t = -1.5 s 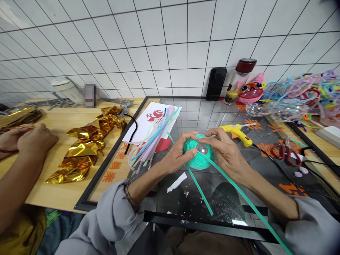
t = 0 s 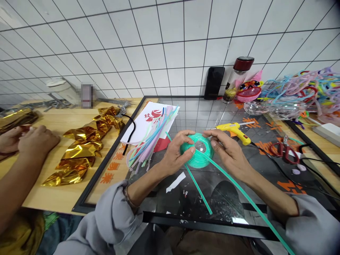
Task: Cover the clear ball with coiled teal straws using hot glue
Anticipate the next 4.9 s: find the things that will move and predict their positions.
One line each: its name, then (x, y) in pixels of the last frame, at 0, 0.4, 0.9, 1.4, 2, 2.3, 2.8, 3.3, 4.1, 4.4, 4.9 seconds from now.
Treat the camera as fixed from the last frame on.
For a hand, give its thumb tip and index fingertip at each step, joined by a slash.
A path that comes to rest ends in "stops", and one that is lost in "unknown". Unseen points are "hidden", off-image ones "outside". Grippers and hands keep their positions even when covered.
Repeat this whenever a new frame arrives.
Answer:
left hand: (194, 148)/(193, 146) (194, 148)/(193, 146) (194, 148)/(198, 141) (194, 148)/(200, 141) (193, 145)/(199, 138) (193, 145)/(200, 139) (193, 146)/(200, 140) (205, 171)/(202, 139) (205, 167)/(203, 136) (205, 166)/(198, 136) (204, 166)/(199, 142)
right hand: (210, 142)/(200, 136) (212, 144)/(199, 143) (212, 144)/(199, 143) (211, 143)/(200, 142) (207, 158)/(202, 146) (207, 155)/(203, 150) (206, 150)/(204, 152) stops

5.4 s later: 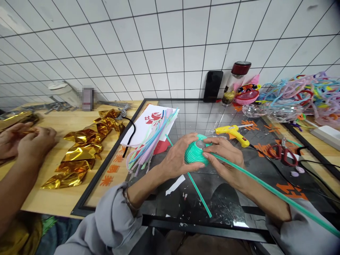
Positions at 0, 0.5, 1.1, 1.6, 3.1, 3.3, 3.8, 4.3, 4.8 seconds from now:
right hand: (206, 154)/(202, 154) (205, 154)/(202, 154) (204, 154)/(201, 154) (203, 155)/(202, 153) (202, 158)/(201, 134) (202, 158)/(198, 136) (203, 156)/(198, 138) (205, 151)/(203, 152) (205, 149)/(204, 152)

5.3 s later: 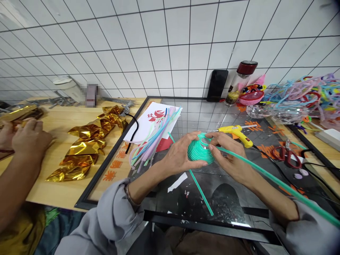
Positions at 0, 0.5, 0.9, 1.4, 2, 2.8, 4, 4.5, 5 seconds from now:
right hand: (210, 147)/(210, 150) (210, 146)/(210, 151) (210, 147)/(210, 151) (209, 147)/(209, 152) (208, 150)/(210, 150) (206, 151)/(207, 150) (207, 153)/(210, 140) (207, 153)/(208, 141) (207, 154)/(208, 145)

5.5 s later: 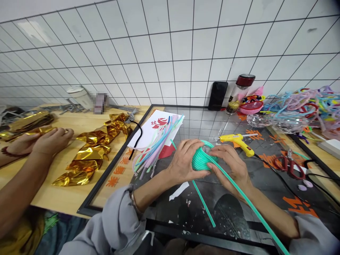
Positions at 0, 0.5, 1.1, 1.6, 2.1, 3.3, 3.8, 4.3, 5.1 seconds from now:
left hand: (211, 173)/(206, 145) (212, 178)/(205, 143) (211, 178)/(206, 145) (211, 174)/(206, 149) (210, 173)/(210, 154) (210, 173)/(210, 143) (202, 169)/(206, 142) (201, 170)/(206, 142) (199, 170)/(207, 142)
right hand: (209, 162)/(209, 155) (212, 160)/(207, 160) (212, 161)/(208, 161) (212, 158)/(207, 158) (209, 148)/(209, 153) unknown

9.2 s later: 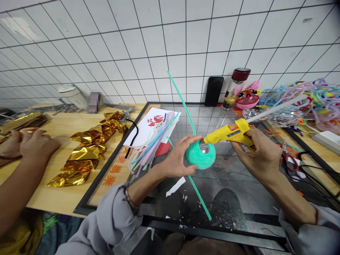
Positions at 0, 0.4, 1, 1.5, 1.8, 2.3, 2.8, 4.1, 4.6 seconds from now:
yellow hot glue gun: (232, 132) (232, 134) (233, 132) (232, 133) (238, 128) (230, 132) (232, 134) stops
right hand: (231, 139)/(237, 136) (232, 139)/(238, 138) (232, 138)/(238, 136) (232, 139)/(238, 138) (235, 137)/(242, 135) (228, 137)/(234, 136) (220, 138)/(224, 125) (212, 151)/(212, 154) (211, 153)/(211, 157)

